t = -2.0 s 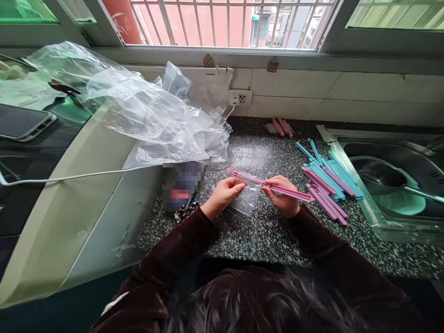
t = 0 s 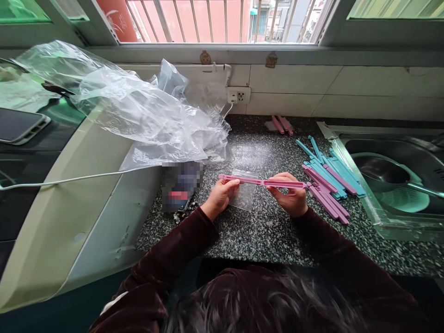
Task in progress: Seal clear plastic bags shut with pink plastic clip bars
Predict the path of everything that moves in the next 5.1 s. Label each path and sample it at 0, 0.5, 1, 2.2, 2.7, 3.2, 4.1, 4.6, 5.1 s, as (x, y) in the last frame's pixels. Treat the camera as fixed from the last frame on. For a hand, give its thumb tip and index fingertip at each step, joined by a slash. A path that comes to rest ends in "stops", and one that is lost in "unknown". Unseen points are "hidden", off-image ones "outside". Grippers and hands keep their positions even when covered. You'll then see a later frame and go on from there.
pink plastic clip bar: (262, 182) (258, 183) (250, 183) (246, 181) stops
left hand: (242, 180)/(236, 183) (242, 181)/(237, 185) (244, 182)/(240, 189) (248, 184)/(245, 190) stops
right hand: (268, 186)/(268, 182) (267, 187)/(267, 185) (265, 188)/(265, 185) (261, 188)/(257, 184) (261, 189)/(257, 186) (260, 189)/(257, 186) (257, 191)/(255, 189) stops

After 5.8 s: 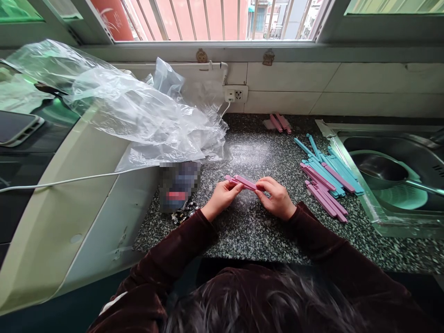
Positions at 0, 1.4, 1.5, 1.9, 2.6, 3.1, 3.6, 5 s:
pink plastic clip bar: (243, 182) (246, 183) (245, 182) (247, 182) (249, 183) (249, 184) (250, 184) (257, 176)
small clear plastic bag: (244, 193) (246, 190) (246, 190) (247, 191) (249, 192) (249, 193) (249, 193) (256, 186)
left hand: (247, 185)/(247, 187) (244, 182)/(240, 188) (243, 183)/(240, 187) (248, 187)/(245, 189) (244, 183)/(241, 182) (244, 184)/(241, 183) (243, 183)/(240, 185) (251, 193)/(248, 199)
right hand: (257, 189)/(254, 189) (257, 189)/(258, 178) (257, 188)/(258, 176) (258, 186)/(260, 186) (259, 186)/(261, 188) (260, 187)/(262, 188) (261, 187)/(262, 188) (268, 179)/(269, 182)

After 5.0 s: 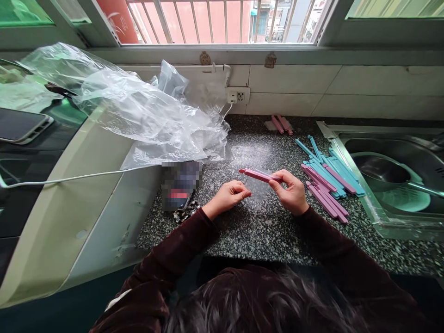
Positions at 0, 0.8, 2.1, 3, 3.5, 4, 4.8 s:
pink plastic clip bar: (259, 176) (247, 179) (268, 142) (280, 121) (278, 121) stops
small clear plastic bag: (257, 186) (247, 186) (264, 152) (273, 123) stops
left hand: (253, 193)/(250, 199) (241, 179)/(239, 181) (259, 152)/(257, 155) (269, 134)/(269, 129) (266, 136)/(265, 135) (252, 152)/(254, 153) (224, 155)/(213, 143)
right hand: (270, 179)/(270, 182) (255, 191)/(259, 187) (275, 153)/(277, 153) (283, 127)/(284, 128) (282, 126)/(284, 126) (245, 125)/(243, 128) (224, 138)/(223, 140)

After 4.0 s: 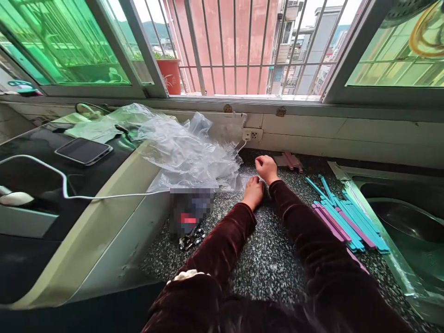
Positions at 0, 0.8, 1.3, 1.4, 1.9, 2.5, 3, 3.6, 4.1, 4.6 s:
small clear plastic bag: hidden (231, 177) (246, 188) (250, 195) (259, 215) (263, 222) (267, 221) (270, 218) (265, 215) (265, 210)
left hand: (262, 185)/(263, 186) (234, 186)/(226, 174) (241, 193)/(236, 179) (240, 195)/(238, 185) (249, 207)/(249, 207) (253, 216)/(251, 222) (254, 219)/(253, 223) (253, 219)/(252, 222) (250, 212)/(247, 217) (247, 210)/(244, 204)
right hand: (256, 161)/(254, 162) (236, 170)/(235, 172) (253, 183)/(253, 186) (261, 191)/(262, 194) (275, 220)/(275, 223) (278, 219)/(278, 223) (282, 217)/(282, 224) (288, 217)/(288, 222) (282, 220)/(281, 220) (284, 217)/(285, 221)

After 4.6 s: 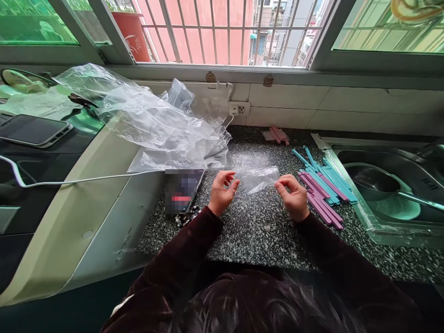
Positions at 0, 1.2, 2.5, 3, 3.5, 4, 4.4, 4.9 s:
small clear plastic bag: (257, 179) (261, 187) (257, 193) (262, 192) (261, 194) (257, 184) (260, 183) (258, 194)
left hand: (240, 181)/(237, 176) (250, 190)/(249, 188) (252, 194)/(253, 195) (252, 191)/(250, 196) (255, 195)/(251, 195) (245, 182)/(243, 186) (248, 186)/(243, 190) (253, 191)/(250, 191)
right hand: (276, 183)/(276, 187) (273, 187)/(274, 190) (262, 192)/(260, 192) (272, 185)/(272, 190) (268, 188)/(269, 192) (268, 189)/(268, 184) (275, 183)/(276, 188) (269, 188)/(271, 194)

